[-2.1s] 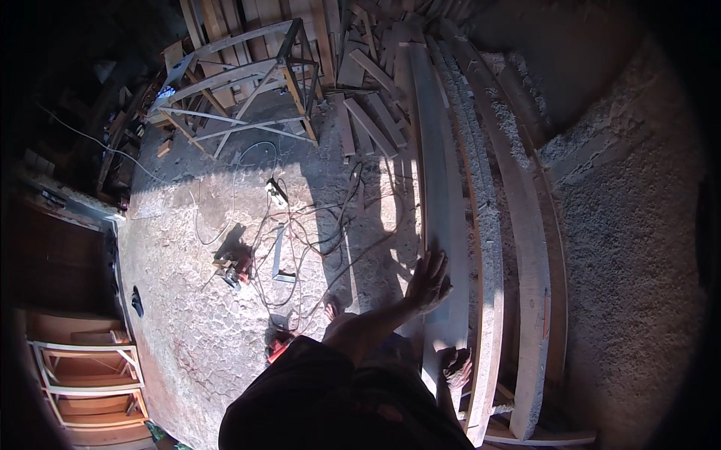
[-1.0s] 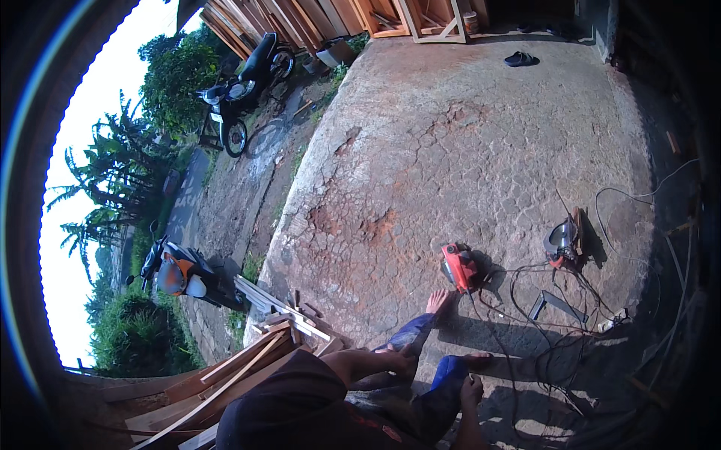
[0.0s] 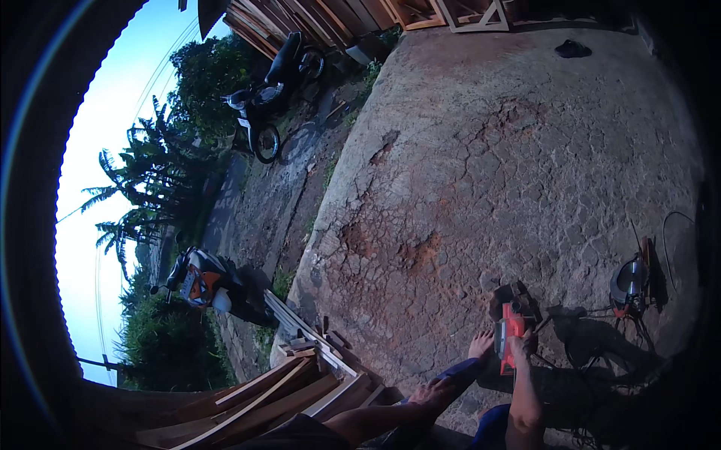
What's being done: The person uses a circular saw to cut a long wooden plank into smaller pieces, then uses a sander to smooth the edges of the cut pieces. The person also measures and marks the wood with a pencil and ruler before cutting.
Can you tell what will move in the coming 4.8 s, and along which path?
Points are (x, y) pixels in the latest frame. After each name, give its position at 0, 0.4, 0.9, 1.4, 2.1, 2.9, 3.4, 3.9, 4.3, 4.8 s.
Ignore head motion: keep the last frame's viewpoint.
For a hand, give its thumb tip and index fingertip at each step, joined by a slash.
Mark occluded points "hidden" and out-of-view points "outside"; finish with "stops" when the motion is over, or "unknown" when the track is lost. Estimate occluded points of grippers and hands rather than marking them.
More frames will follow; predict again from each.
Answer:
red electric hand planer with cord: (513, 335) (540, 449) outside outside outside outside outside outside outside outside
left hand: (450, 401)/(453, 387) (482, 398)/(487, 385) (534, 399)/(528, 396) outside unknown
right hand: (510, 338)/(526, 327) (567, 435)/(570, 427) outside outside outside outside outside outside outside outside

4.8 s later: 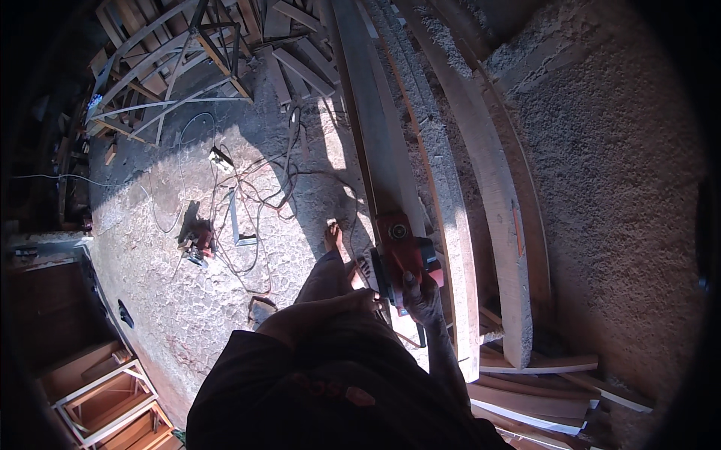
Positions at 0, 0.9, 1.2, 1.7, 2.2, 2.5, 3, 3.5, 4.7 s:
red electric hand planer with cord: (403, 261) (392, 179) (380, 127) (361, 65) (352, 23) (346, 4) outside (348, 15) (393, 159)
left hand: (382, 309)/(377, 303) (380, 306)/(383, 298) (378, 294)/(382, 287) (328, 179)/(333, 188) (372, 99)/(359, 100) (371, 66)/(349, 65) (370, 78)/(342, 78) (319, 86)/(337, 98) (328, 157)/(338, 167)
right hand: (407, 274)/(403, 271) (388, 165)/(389, 170) (377, 107)/(377, 119) (357, 43)/(356, 61) (348, 4)/(348, 19) outside/(342, 1) outside outside/(352, 14) (388, 160)/(394, 161)

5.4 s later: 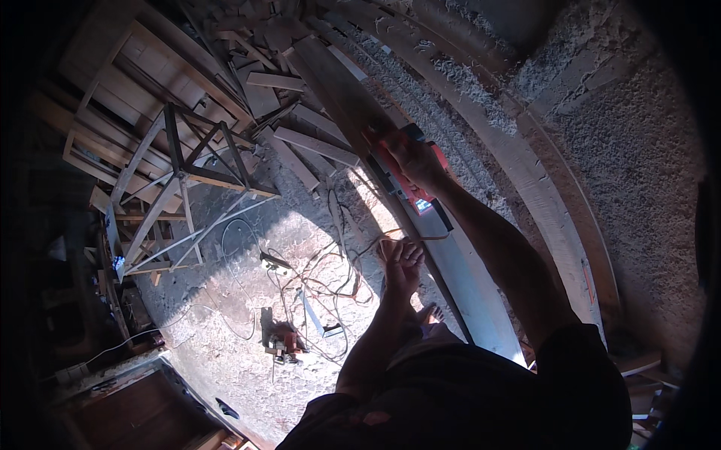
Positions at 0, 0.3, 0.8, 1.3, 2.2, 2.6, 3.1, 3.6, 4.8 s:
red electric hand planer with cord: (403, 166) (378, 123) (469, 288) (416, 187) (311, 52) (312, 44) (453, 227) (420, 176) (317, 41)
left hand: (396, 244)/(404, 241) (417, 242)/(422, 238) (413, 271)/(432, 274) (404, 234)/(405, 223) (410, 156)/(376, 163) (409, 155)/(373, 159) (422, 253)/(406, 237) (417, 234)/(391, 218) (390, 128)/(354, 131)
right hand: (388, 145)/(390, 144) (360, 94)/(363, 114) (472, 298)/(472, 298) (412, 177)/(421, 191) (298, 29)/(307, 43) (298, 20)/(307, 34) (461, 248)/(463, 240) (421, 190)/(421, 177) (298, 23)/(303, 33)

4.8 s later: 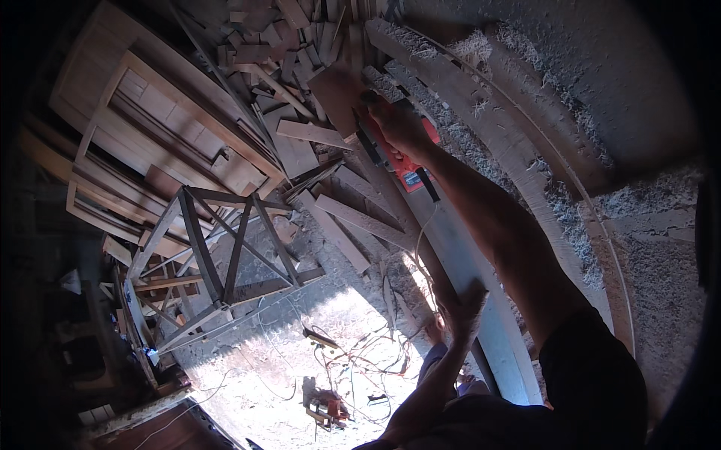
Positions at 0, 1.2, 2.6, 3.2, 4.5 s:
red electric hand planer with cord: (397, 144) (552, 443) outside (551, 447) (527, 432)
long wooden plank: (451, 242) (483, 311) (536, 439) (556, 440) (501, 373)
left hand: (487, 288)/(440, 278) (533, 405)/(509, 399) outside outside (500, 398)/(501, 393)
right hand: (368, 110)/(372, 122) (553, 449)/(563, 439) outside/(559, 445) (543, 448)/outside (535, 435)/(532, 426)

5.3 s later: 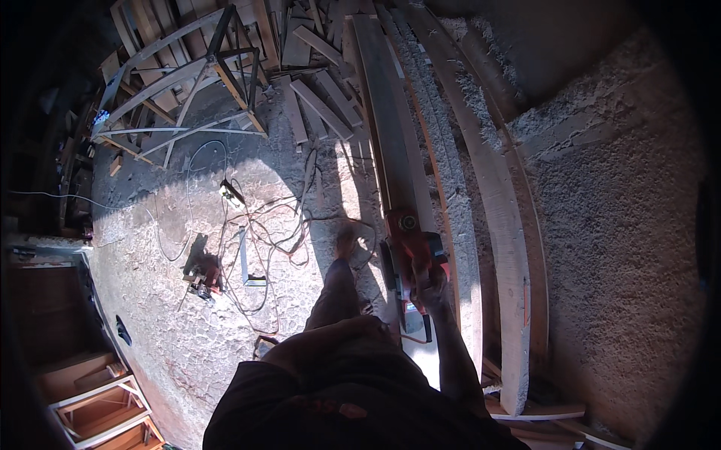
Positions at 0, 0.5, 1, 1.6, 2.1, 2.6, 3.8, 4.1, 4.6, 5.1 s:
red electric hand planer with cord: (412, 259) (384, 111) (380, 89) (419, 289) (391, 123) (376, 44) (409, 188) (397, 111) (382, 46) (379, 29)
left hand: (386, 331)/(381, 331) (366, 253)/(364, 255) (324, 224)/(322, 227) (345, 262)/(343, 259) (295, 162)/(299, 159) (303, 175)/(306, 173) (364, 238)/(360, 225) (399, 193)/(374, 169) (401, 142)/(375, 124) (397, 153)/(370, 138)
right hand: (410, 266)/(413, 261) (387, 88)/(383, 105) (381, 65)/(382, 83) (422, 310)/(420, 309) (391, 102)/(391, 119) (373, 23)/(371, 35) (404, 197)/(410, 181) (387, 91)/(388, 94) (377, 19)/(371, 34) (383, 19)/(379, 32)

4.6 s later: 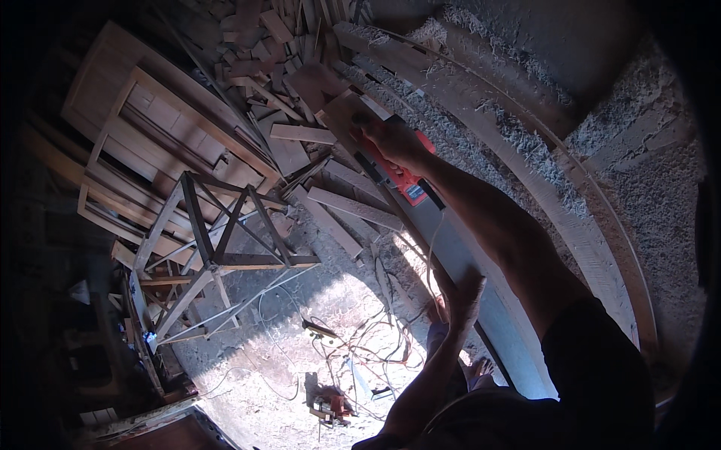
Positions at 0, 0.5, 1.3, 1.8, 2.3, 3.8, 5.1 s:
red electric hand planer with cord: (393, 157) (373, 132) (576, 428) (564, 430) (557, 421) stops
long wooden plank: (445, 236) (445, 236) (493, 321) (510, 444) outside (553, 423) (502, 404)
left hand: (483, 274)/(442, 260) (480, 277)/(440, 267) (538, 372)/(502, 364) outside/(520, 441) outside outside (493, 409)/(513, 405)
right hand: (362, 122)/(367, 144) (369, 118)/(374, 132) (579, 438)/(581, 421) (568, 437)/(566, 422) (562, 426)/(560, 413) (558, 425)/(557, 414) (558, 433)/(559, 417)

